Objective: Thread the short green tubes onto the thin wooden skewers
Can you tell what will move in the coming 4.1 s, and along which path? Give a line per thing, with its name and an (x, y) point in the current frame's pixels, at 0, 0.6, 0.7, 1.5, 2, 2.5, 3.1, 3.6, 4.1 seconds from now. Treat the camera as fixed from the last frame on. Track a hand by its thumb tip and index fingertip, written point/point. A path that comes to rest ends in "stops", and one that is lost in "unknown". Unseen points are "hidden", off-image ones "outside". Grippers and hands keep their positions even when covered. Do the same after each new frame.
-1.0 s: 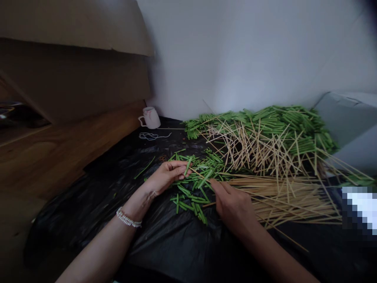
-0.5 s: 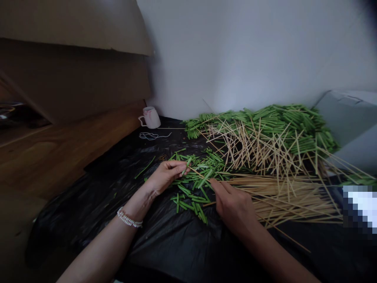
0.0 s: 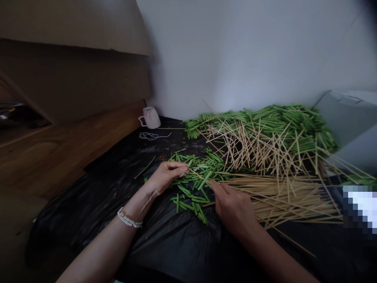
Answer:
short green tube: (188, 167) (190, 168) (196, 176) (206, 171) (204, 173) (202, 177) stops
short green tube: hidden hidden hidden hidden (181, 175) (188, 167) (188, 166) (190, 167) (196, 177)
left hand: (188, 169)/(188, 167) (190, 171)/(189, 171) (195, 177)/(194, 177) (181, 180)/(181, 180) (183, 177)/(184, 177) (188, 169)/(191, 168) (187, 168)/(190, 168) (188, 169)/(190, 166) (192, 173)/(191, 172)

